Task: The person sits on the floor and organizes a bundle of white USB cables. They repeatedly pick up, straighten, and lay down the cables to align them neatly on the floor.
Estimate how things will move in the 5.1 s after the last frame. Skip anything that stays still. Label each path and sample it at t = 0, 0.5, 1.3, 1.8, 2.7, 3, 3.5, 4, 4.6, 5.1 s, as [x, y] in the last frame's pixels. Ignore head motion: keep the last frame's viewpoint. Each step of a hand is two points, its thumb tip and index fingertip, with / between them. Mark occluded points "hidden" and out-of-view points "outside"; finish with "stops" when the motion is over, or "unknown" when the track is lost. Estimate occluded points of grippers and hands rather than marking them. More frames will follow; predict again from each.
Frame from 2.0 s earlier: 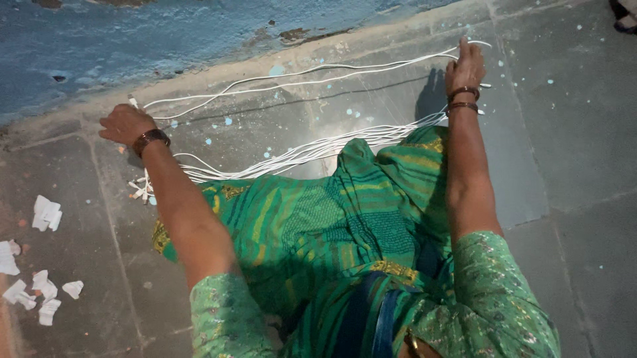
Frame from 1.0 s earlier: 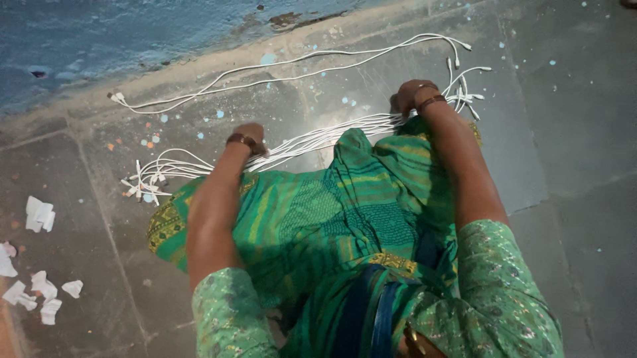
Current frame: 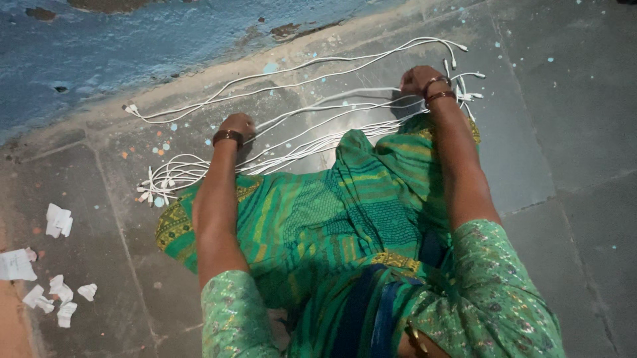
white USB cable: [314, 104] [310, 98] [311, 80] [308, 80] [307, 80] [307, 80] hidden hidden hidden hidden
white USB cable: hidden hidden hidden hidden hidden [317, 126] [319, 121] [323, 121] [333, 108] [310, 72]
left hand: [250, 128]/[250, 129] [269, 135]/[269, 116] [178, 120]/[179, 122] [169, 120]/[155, 110] [207, 126]/[195, 121] [222, 128]/[211, 119] [216, 130]/[206, 113] [268, 110]/[256, 87] [302, 132]/[294, 138] [210, 131]/[199, 132]
right hand: [401, 91]/[401, 87] [409, 57]/[407, 58] [459, 31]/[468, 33] [465, 32]/[471, 32] [444, 59]/[453, 40] [421, 101]/[424, 94] [421, 62]/[421, 64] [439, 23]/[447, 24] [486, 20]/[485, 18] outside

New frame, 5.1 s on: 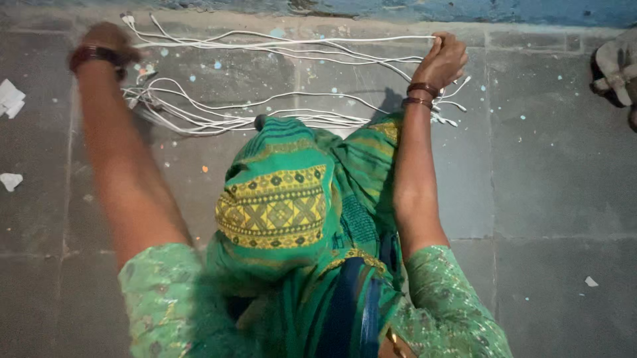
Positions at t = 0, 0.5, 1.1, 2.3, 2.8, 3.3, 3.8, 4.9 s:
white USB cable: [284, 43] [266, 4] [285, 20] [280, 39] hidden hidden hidden hidden
left hand: [148, 58]/[133, 53] outside [131, 16]/[126, 15] [156, 53]/[148, 22] [209, 81]/[203, 62] [237, 105]/[228, 96] [236, 110]/[230, 98] [237, 111]/[230, 100]
right hand: [436, 39]/[436, 38] [434, 41]/[436, 40] [435, 37]/[443, 21] [432, 55]/[446, 40] [395, 52]/[398, 42] [376, 74]/[385, 64] [381, 70]/[389, 58] [392, 69]/[400, 56]

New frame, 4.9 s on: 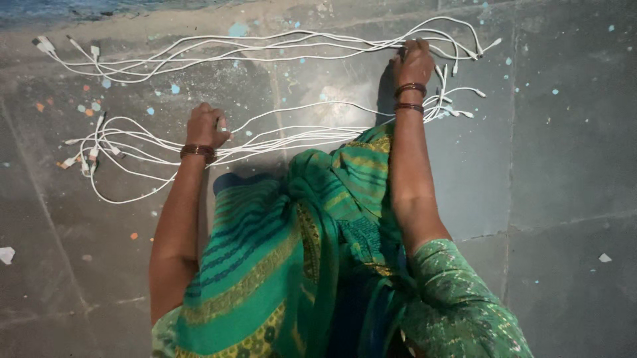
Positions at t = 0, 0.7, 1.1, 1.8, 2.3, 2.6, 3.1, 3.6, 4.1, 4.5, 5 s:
white USB cable: [274, 110] [275, 103] [267, 96] [262, 75] [259, 80] [257, 84] [218, 80] [238, 69] hidden hidden hidden
white USB cable: hidden hidden hidden hidden hidden hidden hidden hidden hidden [268, 138] [270, 116]
left hand: [231, 136]/[221, 128] [222, 115]/[219, 117] [183, 107]/[182, 107] [118, 108]/[120, 103] [99, 126]/[99, 128] [67, 128]/[70, 135] [66, 114]/[9, 121] [52, 98]/[13, 79] [163, 107]/[163, 107] [252, 138]/[249, 136] [236, 124]/[233, 122]
right hand: [397, 60]/[407, 45] [365, 108]/[369, 102] [365, 89]/[373, 78] [388, 61]/[394, 54] [418, 55]/[424, 46] [438, 59]/[451, 45] [424, 49]/[448, 31] [426, 48]/[451, 29] [389, 72]/[395, 65] [320, 137]/[324, 129] [313, 111]/[320, 108]

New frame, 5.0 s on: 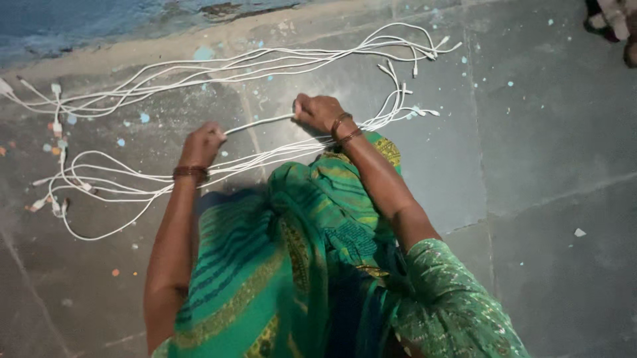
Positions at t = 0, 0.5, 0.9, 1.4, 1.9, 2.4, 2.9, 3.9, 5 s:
white USB cable: [254, 123] [249, 98] [248, 97] [235, 103] [228, 104] hidden hidden hidden hidden
white USB cable: hidden hidden hidden hidden hidden hidden [275, 154] [311, 132] [253, 114]
left hand: [222, 135]/[219, 134] [144, 140]/[143, 139] [98, 153]/[100, 149] [31, 179]/[31, 174] [8, 163]/[2, 161] [142, 148]/[138, 144] [217, 140]/[217, 137] [305, 141]/[308, 142] [63, 177]/[60, 171]
right hand: [295, 114]/[301, 110] [366, 62]/[368, 62] [408, 52]/[411, 52] [410, 53]/[414, 50] [415, 51]/[421, 43] [389, 65]/[396, 56] [354, 104]/[361, 101] [363, 71]/[362, 67] [436, 68]/[440, 66]

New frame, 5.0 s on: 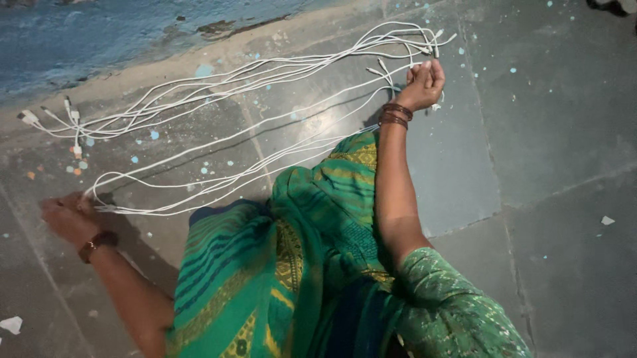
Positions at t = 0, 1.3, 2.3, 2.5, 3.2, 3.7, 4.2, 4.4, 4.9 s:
white USB cable: hidden [263, 166] [256, 127] [258, 121] [256, 110] stops
white USB cable: hidden hidden hidden hidden [268, 165] [268, 165] [261, 153] [261, 153] [284, 173]
left hand: [84, 202]/[81, 197] [244, 173]/[235, 171] [205, 158]/[207, 156] [150, 167]/[147, 165] [78, 163]/[73, 164] [230, 190]/[222, 183] [219, 179]/[211, 178] [223, 179]/[216, 178] [264, 165]/[251, 144]
right hand: [427, 64]/[432, 61] [355, 103]/[360, 100] [409, 58]/[416, 51] [419, 64]/[427, 55] [388, 66]/[409, 48] [375, 93]/[385, 80] [376, 100]/[382, 90] [379, 91]/[384, 85] [390, 57]/[392, 54]

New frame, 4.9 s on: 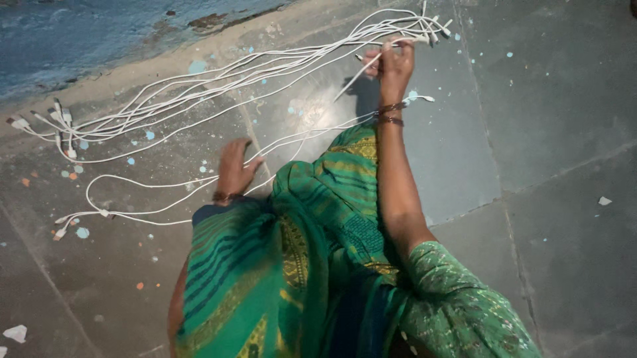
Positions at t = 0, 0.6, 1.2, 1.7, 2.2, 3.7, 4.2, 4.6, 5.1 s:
white USB cable: [284, 167] [300, 143] [254, 119] [231, 97] hidden hidden hidden hidden hidden
white USB cable: [259, 153] [259, 153] [259, 153] [259, 153] [257, 154] [267, 143] [251, 138] [237, 119] [227, 110]
left hand: [263, 160]/[249, 139] [301, 147]/[304, 150] [101, 170]/[98, 171] [51, 153]/[30, 148] [221, 164]/[214, 160] [264, 163]/[263, 138] [213, 161]/[213, 161] [45, 196]/[37, 192] [191, 167]/[188, 154]
right hand: [387, 44]/[390, 41] [382, 60]/[382, 56] [417, 68]/[421, 66] [411, 51]/[417, 47] [366, 77]/[375, 69] [425, 60]/[427, 51] [434, 74]/[439, 66] [432, 70]/[437, 65] [392, 75]/[395, 68]

